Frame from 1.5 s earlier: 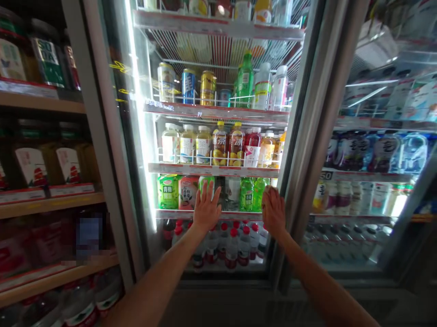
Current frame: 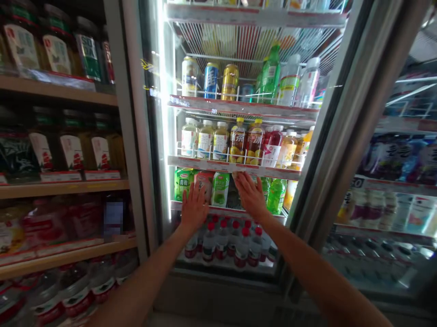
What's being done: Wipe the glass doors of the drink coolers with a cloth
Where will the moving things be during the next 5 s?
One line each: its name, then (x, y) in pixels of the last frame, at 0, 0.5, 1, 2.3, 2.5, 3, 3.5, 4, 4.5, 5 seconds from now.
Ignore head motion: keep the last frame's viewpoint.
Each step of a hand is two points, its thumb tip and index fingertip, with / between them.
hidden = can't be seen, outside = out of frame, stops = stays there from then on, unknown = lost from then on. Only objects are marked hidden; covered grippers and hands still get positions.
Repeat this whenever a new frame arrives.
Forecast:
small patterned cloth: (238, 176) (220, 177) (200, 189) (165, 202) (182, 191) (222, 166) (248, 169) (248, 183) (258, 202) (282, 186)
right hand: (242, 197)/(232, 184) (228, 196)/(215, 186) (208, 202)/(194, 193) (174, 210)/(160, 203) (190, 202)/(176, 195) (224, 185)/(215, 172) (247, 190)/(240, 176) (251, 199)/(243, 188) (265, 206)/(256, 196) (280, 196)/(278, 184)

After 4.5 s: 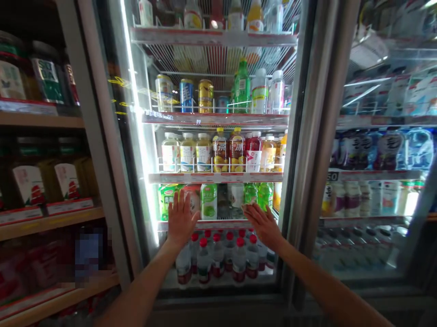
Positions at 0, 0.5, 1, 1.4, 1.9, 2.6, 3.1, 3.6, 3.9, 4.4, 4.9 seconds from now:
small patterned cloth: (247, 210) (267, 190) (283, 177) (270, 197) (234, 189) (213, 219) (212, 207) (220, 180) (212, 199) (218, 183) (226, 163)
right hand: (255, 213)/(244, 204) (267, 200)/(262, 188) (278, 191)/(280, 177) (269, 206)/(267, 194) (238, 205)/(229, 194) (225, 221)/(211, 214) (220, 212)/(206, 205) (224, 195)/(214, 185) (222, 202)/(209, 195) (225, 192)/(213, 183) (226, 187)/(219, 174)

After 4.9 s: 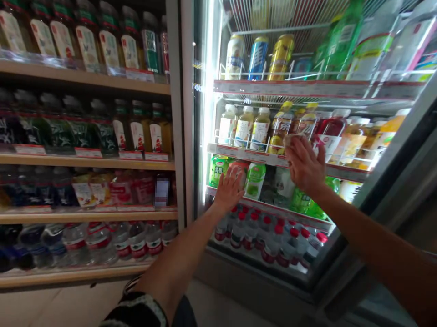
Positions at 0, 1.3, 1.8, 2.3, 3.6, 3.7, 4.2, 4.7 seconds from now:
small patterned cloth: (292, 144) (318, 149) (281, 181) (279, 169) (255, 168) (259, 167) (268, 199) (269, 195)
left hand: (243, 191)/(241, 173) (262, 179)/(261, 159) (260, 181)/(260, 160) (256, 183)/(258, 163) (225, 197)/(229, 181) (224, 197)/(228, 182) (231, 200)/(233, 181) (230, 198)/(231, 181)
right hand: (284, 170)/(280, 155) (309, 177)/(302, 161) (296, 188)/(282, 177) (288, 182)/(276, 170) (260, 190)/(250, 177) (263, 190)/(252, 178) (278, 207)/(265, 197) (278, 205)/(265, 195)

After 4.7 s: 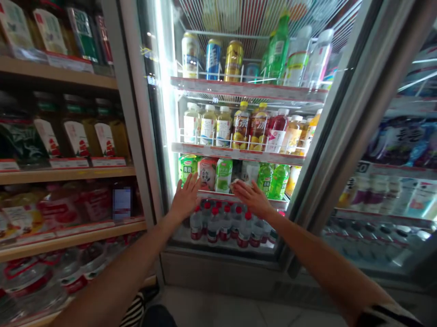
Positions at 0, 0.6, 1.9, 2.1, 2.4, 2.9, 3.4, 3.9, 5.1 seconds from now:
small patterned cloth: (236, 186) (202, 173) (244, 195) (266, 167) (269, 182) (303, 168) (288, 159) (234, 171) (196, 188)
left hand: (200, 196)/(200, 179) (183, 192)/(183, 177) (204, 194)/(206, 178) (210, 193)/(212, 177) (215, 193)/(216, 176) (225, 192)/(227, 176) (222, 192)/(225, 176) (198, 193)/(199, 177) (178, 190)/(178, 174)
right hand: (243, 194)/(231, 187) (208, 189)/(198, 181) (253, 199)/(240, 192) (266, 188)/(259, 177) (274, 193)/(265, 181) (293, 182)/(299, 168) (278, 180)/(281, 166) (238, 188)/(229, 178) (202, 193)/(190, 186)

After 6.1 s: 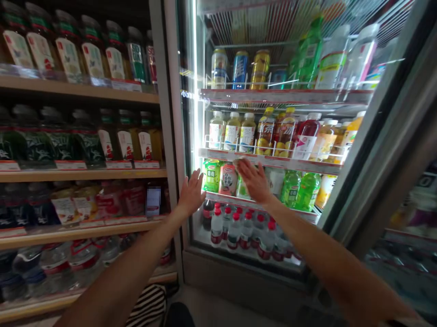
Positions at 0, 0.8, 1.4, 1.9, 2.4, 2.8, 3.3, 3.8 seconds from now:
small patterned cloth: (239, 164) (299, 157) (310, 182) (332, 184) (307, 165) (280, 149) (256, 151) (235, 166)
left hand: (204, 191)/(203, 175) (248, 189)/(252, 170) (259, 181)/(263, 162) (255, 183)/(258, 165) (244, 182)/(247, 166) (234, 177)/(235, 161) (231, 172)/(231, 155) (222, 174)/(221, 158)
right hand: (245, 184)/(235, 172) (294, 181)/(290, 168) (313, 190)/(309, 175) (327, 192)/(331, 176) (302, 183)/(300, 167) (276, 170)/(272, 155) (259, 169)/(251, 155) (242, 175)/(228, 165)

